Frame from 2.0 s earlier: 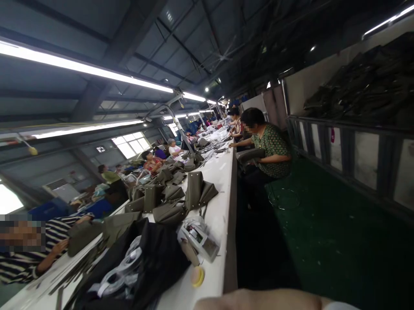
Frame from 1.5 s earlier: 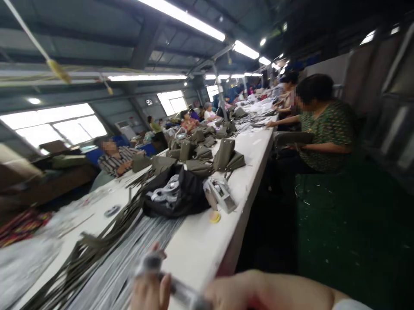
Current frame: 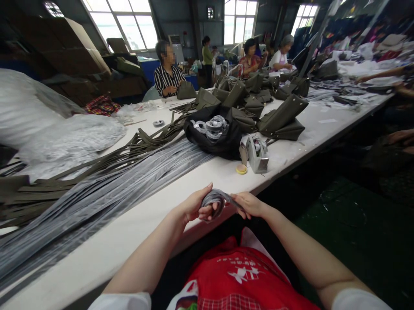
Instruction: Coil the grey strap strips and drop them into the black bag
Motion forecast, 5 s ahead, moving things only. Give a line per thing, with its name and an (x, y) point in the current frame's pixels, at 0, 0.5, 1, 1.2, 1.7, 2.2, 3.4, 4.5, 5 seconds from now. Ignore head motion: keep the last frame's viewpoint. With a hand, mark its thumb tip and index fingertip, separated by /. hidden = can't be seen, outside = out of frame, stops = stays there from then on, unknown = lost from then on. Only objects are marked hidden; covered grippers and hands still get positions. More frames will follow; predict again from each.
grey strap strip: (214, 203) (222, 197) (224, 214) (221, 209) (203, 188) (201, 189) (202, 190) (201, 192) (196, 185)
whitish paper band: hidden hidden hidden hidden hidden hidden hidden (207, 199) (214, 185)
left hand: (211, 183)/(217, 208) (211, 183)/(216, 185) (226, 197)/(231, 197) (220, 191)/(225, 194) (201, 178)/(204, 180) (196, 177)/(201, 179) (198, 176)/(203, 180) (196, 178)/(202, 182) (192, 172)/(197, 176)
right hand: (230, 195)/(228, 209) (225, 201)/(225, 205) (224, 208)/(220, 213) (218, 204)/(220, 208) (233, 165)/(232, 165) (239, 159)/(242, 156) (230, 175)/(231, 177) (209, 198)/(208, 202) (218, 187)/(217, 185)

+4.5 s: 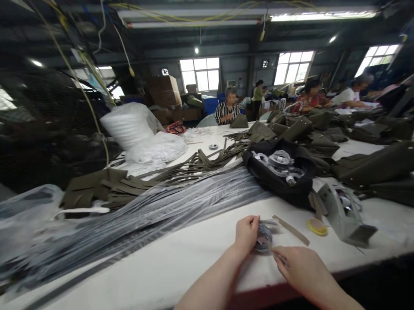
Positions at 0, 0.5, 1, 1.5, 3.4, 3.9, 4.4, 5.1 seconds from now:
grey strap strip: (263, 238) (260, 227) (285, 238) (312, 296) hidden (333, 302) (327, 267) (328, 260)
whitish paper band: (275, 253) (296, 241) (285, 241) (322, 284) hidden (330, 281) (319, 271) (321, 268)
left hand: (258, 217)/(262, 223) (257, 209)/(259, 215) (281, 219)/(283, 225) (315, 268)/(312, 278) unknown
right hand: (279, 254)/(275, 259) (305, 248)/(298, 242) (295, 250)/(294, 256) (311, 265)/(312, 266) (331, 274)/(322, 266) (339, 279)/(332, 277) (374, 236)/(360, 229) (369, 237)/(375, 247)

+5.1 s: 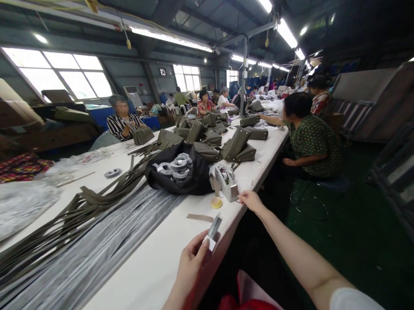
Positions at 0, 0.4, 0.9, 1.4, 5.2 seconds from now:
whitish paper band: (210, 244) (210, 234) (207, 233) (208, 239) hidden
left hand: (210, 239)/(211, 232) (211, 231)/(211, 225) (205, 230)/(208, 226) (204, 234)/(209, 228) unknown
right hand: (235, 195)/(238, 200) (213, 233)/(215, 237) (209, 239)/(214, 243) (201, 239)/(204, 248) (253, 218)/(249, 228)

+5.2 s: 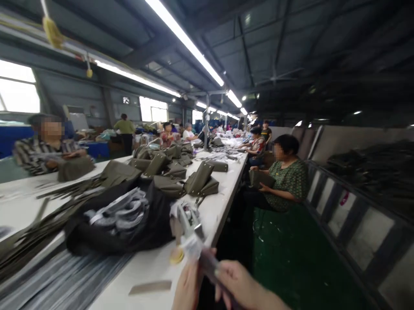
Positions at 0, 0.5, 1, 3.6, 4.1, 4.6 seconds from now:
grey strap strip: (206, 258) (206, 255) (206, 252) (237, 265) (223, 260) (209, 254)

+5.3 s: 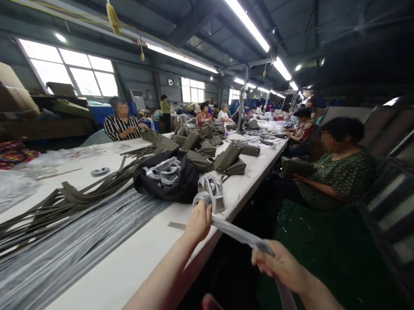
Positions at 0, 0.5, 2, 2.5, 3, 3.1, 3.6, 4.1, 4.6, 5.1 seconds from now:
grey strap strip: (204, 203) (225, 233) hidden hidden (182, 276) (168, 267) (160, 264) (153, 260) (145, 257) (140, 263)
tan paper strip: (177, 226) (177, 226) (177, 226) (177, 226) (177, 226) (177, 226) (172, 227) (174, 228) (178, 225) (169, 236)
left hand: (211, 206)/(209, 210) (222, 219)/(226, 242) unknown
right hand: (257, 256)/(253, 267) (255, 239)/(251, 233) unknown

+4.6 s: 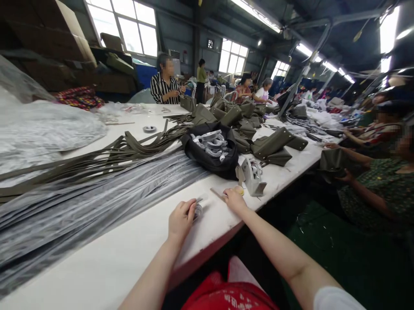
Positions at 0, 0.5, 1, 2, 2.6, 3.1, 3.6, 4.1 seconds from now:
grey strap strip: (196, 212) (191, 214) (203, 206) (216, 206) (222, 229) (229, 228) (233, 240) (227, 227)
tan paper strip: (218, 195) (215, 202) (210, 213) (212, 203) (219, 207) (230, 215) (245, 237) (231, 220)
left hand: (194, 205)/(195, 202) (188, 199)/(189, 198) (199, 198)/(201, 194) (211, 199)/(211, 196) (222, 210)/(225, 212) (231, 224)/(226, 201) (236, 236)/(237, 207) (236, 225)/(237, 218)
right hand: (225, 195)/(224, 195) (227, 191)/(229, 194) (214, 216)/(218, 219) (215, 221)/(215, 210) (227, 219)/(222, 219) (232, 217)/(232, 220) (237, 228)/(238, 227) (240, 226)/(229, 218)

